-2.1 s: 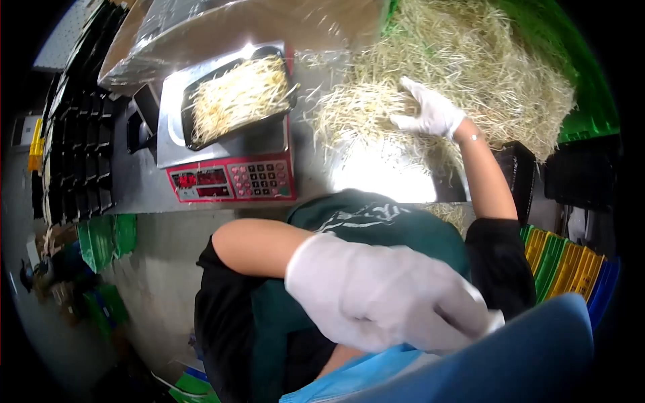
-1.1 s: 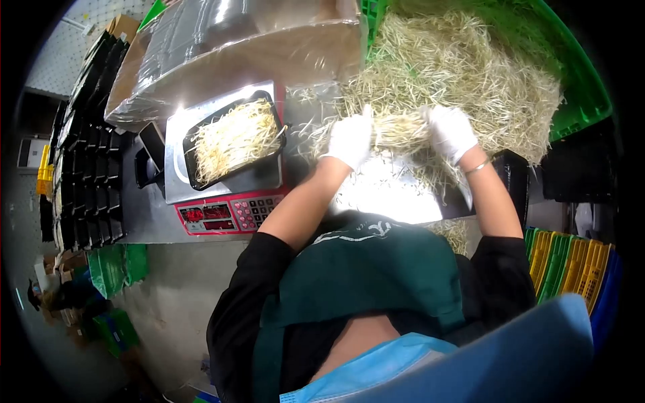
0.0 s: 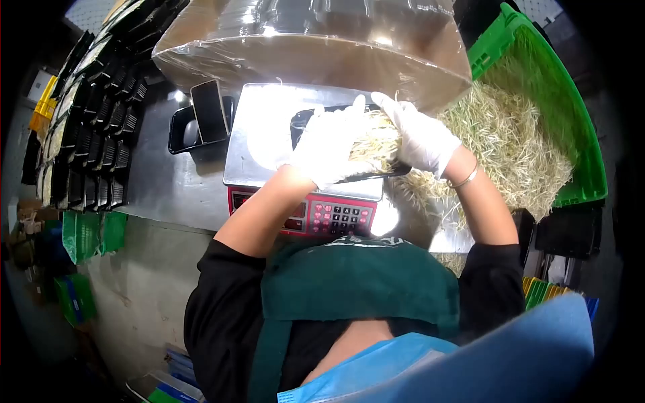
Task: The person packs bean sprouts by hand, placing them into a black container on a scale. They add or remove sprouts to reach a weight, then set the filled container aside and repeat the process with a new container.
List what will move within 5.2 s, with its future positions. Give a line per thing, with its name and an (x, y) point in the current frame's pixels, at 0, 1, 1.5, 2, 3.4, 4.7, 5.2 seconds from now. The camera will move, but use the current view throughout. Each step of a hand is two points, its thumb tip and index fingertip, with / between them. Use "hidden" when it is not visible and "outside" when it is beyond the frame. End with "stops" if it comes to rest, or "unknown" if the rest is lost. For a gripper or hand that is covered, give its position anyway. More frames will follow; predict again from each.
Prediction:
black plastic tray: (351, 143) (284, 180) (365, 154) (351, 155) stops
clear plastic lid: hidden hidden hidden hidden (334, 122) (354, 147) (351, 148)
bunch of bean sprouts: (371, 141) (303, 175) (375, 152) (351, 155) (351, 155) (354, 150) (336, 156)
left hand: (373, 165)/(362, 97) (304, 197)/(290, 134) (366, 177)/(361, 110) (300, 151)/(282, 110) (277, 145)/(259, 97) (309, 163)/(318, 174) (345, 210)/(356, 211)
right hand: (398, 136)/(381, 102) (288, 109)/(295, 103) (446, 130)/(442, 127) (404, 129)/(390, 108) (425, 109)/(432, 54) (400, 167)/(388, 180) (309, 103)/(327, 97)

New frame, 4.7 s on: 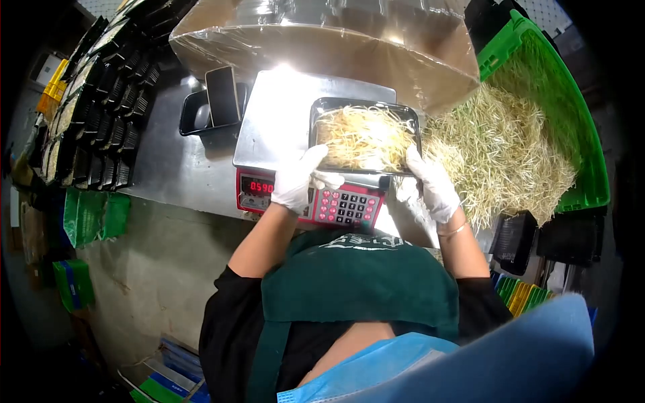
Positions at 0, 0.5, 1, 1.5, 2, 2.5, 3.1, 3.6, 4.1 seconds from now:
black plastic tray: (365, 139) (361, 139) (364, 135) (165, 162) (162, 83) (174, 72) hidden hidden (240, 62)
black plastic tray: hidden hidden hidden hidden hidden hidden (516, 235) (447, 197) (332, 173)
clear plastic lid: (365, 136) (362, 135) (364, 133) (166, 159) (162, 81) (175, 70) hidden hidden hidden
bunch of bean sprouts: (365, 138) (347, 142) (362, 135) (167, 160) (163, 82) (174, 71) hidden hidden hidden
left hand: (320, 147)/(329, 159) (353, 196)/(364, 198) (374, 220)/(371, 227) (152, 178)/(155, 167) (159, 89)/(160, 94) (174, 73)/(185, 84) (309, 169)/(303, 128) (466, 198)/(449, 165) (273, 191)/(288, 161)
right hand: (409, 157)/(397, 169) (324, 89)/(341, 86) (490, 147)/(487, 132) (451, 184)/(451, 174) (417, 178)/(424, 163) (429, 189)/(443, 170) (514, 237)/(511, 249) (458, 237)/(464, 217) (405, 190)/(437, 145)

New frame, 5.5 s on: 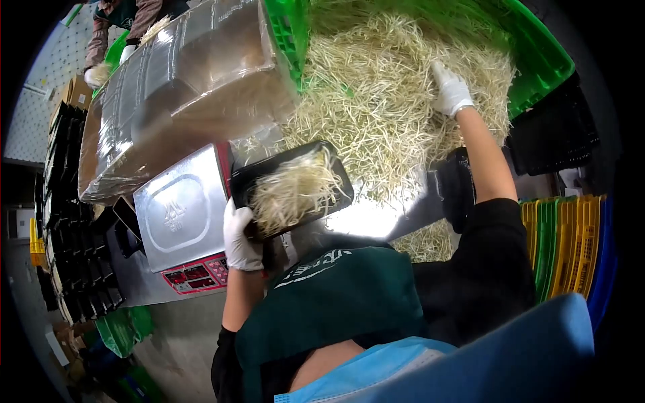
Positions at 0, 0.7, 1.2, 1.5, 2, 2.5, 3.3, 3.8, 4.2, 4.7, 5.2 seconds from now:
black plastic tray: (291, 189) (192, 223) stops
bunch of bean sprouts: (294, 189) (195, 222) stops
bunch of bean sprouts: hidden hidden hidden hidden hidden hidden (327, 191) (328, 182) (332, 165) (318, 189) (299, 177)
left hand: (246, 208)/(246, 188) (164, 256)/(162, 248) (325, 224)/(310, 177) (331, 179)/(340, 135) (313, 212)/(299, 168) (306, 183)/(272, 157) (316, 240)/(306, 196) (324, 194)/(288, 150) (287, 187)/(286, 149) (300, 232)/(296, 193) (267, 238)/(262, 225)
right hand: (433, 98)/(431, 60) (367, 125)/(352, 112) (429, 127)/(421, 100) (429, 104)/(415, 88) (292, 118)/(318, 82) (378, 172)/(368, 115) (324, 136)/(336, 100) (327, 209)/(344, 148) (365, 159)/(347, 127) (326, 183)/(342, 127) (311, 198)/(315, 142)

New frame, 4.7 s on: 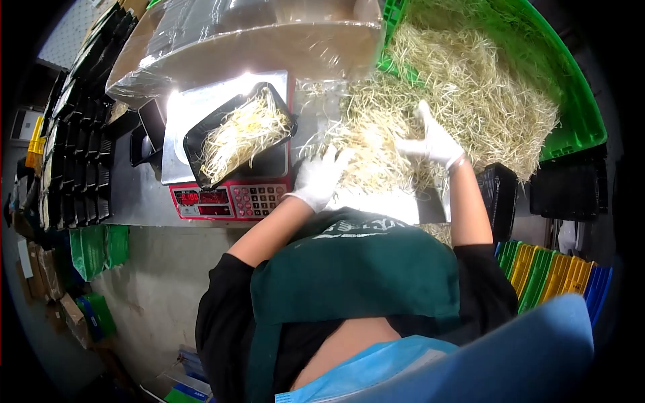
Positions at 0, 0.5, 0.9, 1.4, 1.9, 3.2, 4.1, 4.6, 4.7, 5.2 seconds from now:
black plastic tray: (240, 134) (240, 134) (238, 133) (255, 131) (252, 132) (275, 132) (244, 135) (236, 138) (241, 137) (238, 128)
bunch of bean sprouts: (373, 151) (359, 134) (385, 122) (237, 133) (262, 127) (275, 131) (250, 131) (243, 137) (249, 132) (245, 130)
left hand: (341, 186)/(352, 147) (324, 173)/(322, 159) (209, 161)/(194, 133) (233, 145)/(227, 127) (258, 153)/(233, 90) (182, 116)/(184, 109) (248, 149)/(242, 108) (246, 171)/(220, 101) (256, 162)/(233, 101) (253, 151)/(239, 103)
right hand: (391, 145)/(412, 105) (366, 156)/(385, 108) (388, 153)/(391, 100) (248, 148)/(226, 102) (269, 151)/(252, 100) (333, 149)/(336, 109) (218, 144)/(235, 110) (243, 140)/(249, 97) (233, 137)/(239, 102) (212, 129)/(225, 110)

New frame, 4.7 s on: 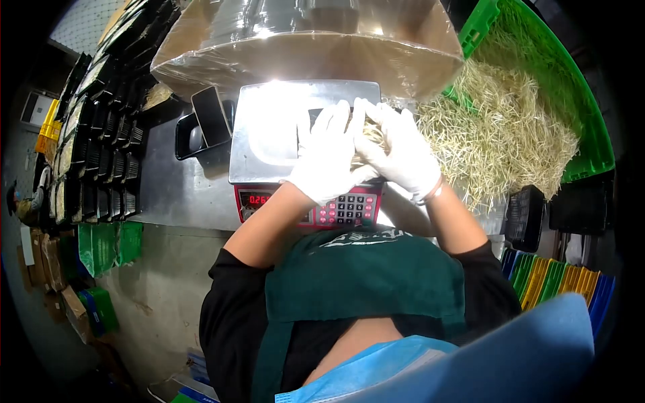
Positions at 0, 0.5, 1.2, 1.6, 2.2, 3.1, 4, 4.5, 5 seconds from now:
black plastic tray: (360, 144) (358, 134) (346, 136) (348, 145) (349, 138) (331, 135) (300, 157) (159, 128) (147, 91)
clear plastic lid: hidden hidden (324, 2) (378, 124) (349, 140) (321, 136) (280, 164) (151, 129) (145, 88)
bunch of bean sprouts: (369, 141) (366, 138) (363, 134) (348, 145) (348, 138) (329, 135) (312, 152) (169, 125) (147, 92)
left hand: (372, 171)/(358, 106) (360, 160)/(349, 108) (371, 166)/(345, 96) (278, 120)/(293, 88) (295, 103)/(288, 95) (294, 147)/(301, 158) (290, 155)/(304, 165) (162, 139)/(165, 142) (149, 90)/(161, 94)
right hand: (360, 144)/(363, 109) (345, 132)/(351, 114) (348, 3)/(348, 5) (458, 128)/(463, 87) (387, 101)/(383, 107) (348, 109)/(366, 79) (419, 109)/(431, 80) (524, 215)/(526, 225) (521, 185)/(534, 177)

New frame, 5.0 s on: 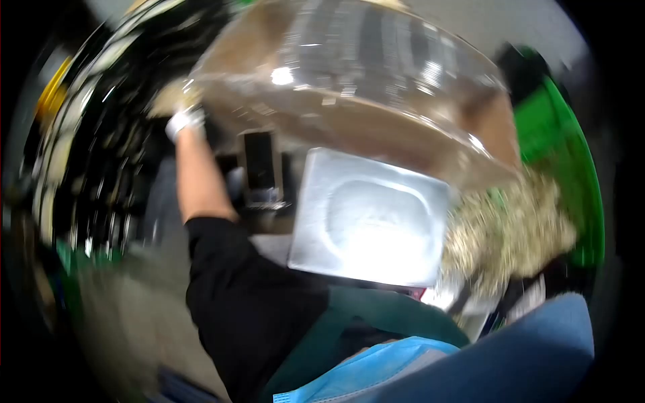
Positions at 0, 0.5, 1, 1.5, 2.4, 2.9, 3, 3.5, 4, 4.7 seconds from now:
black plastic tray: (176, 100) (208, 105) (288, 126) (473, 208) hidden hidden hidden hidden hidden hidden
black plastic tray: hidden (442, 242) (449, 223) (489, 256) (402, 225) (419, 230) (418, 228) (417, 226) (412, 224) (437, 227)
clear plastic lid: (176, 97) (210, 102) (293, 121) (476, 202) hidden hidden hidden hidden hidden hidden
small bunch of bean sprouts: hidden hidden (471, 229) (483, 252) (417, 227) (430, 231) (429, 230) (426, 228) (419, 222) (439, 225)
left hand: (178, 99)/(190, 107) (299, 221)/(289, 192) (413, 224)/(406, 206) (470, 249)/(469, 232) (351, 245)/(343, 244) (369, 249)/(364, 250) (365, 246)/(360, 248) (362, 251)/(357, 244) (357, 256)/(350, 249) (336, 265)/(322, 254)
right hand: (527, 283)/(538, 277) (481, 273)/(506, 235) (488, 233)/(486, 226) (510, 249)/(516, 216) (501, 154)/(504, 149) (500, 184)/(512, 165) (501, 177)/(512, 155) (496, 160)/(494, 158) (499, 183)/(504, 174) (493, 157)/(490, 156)

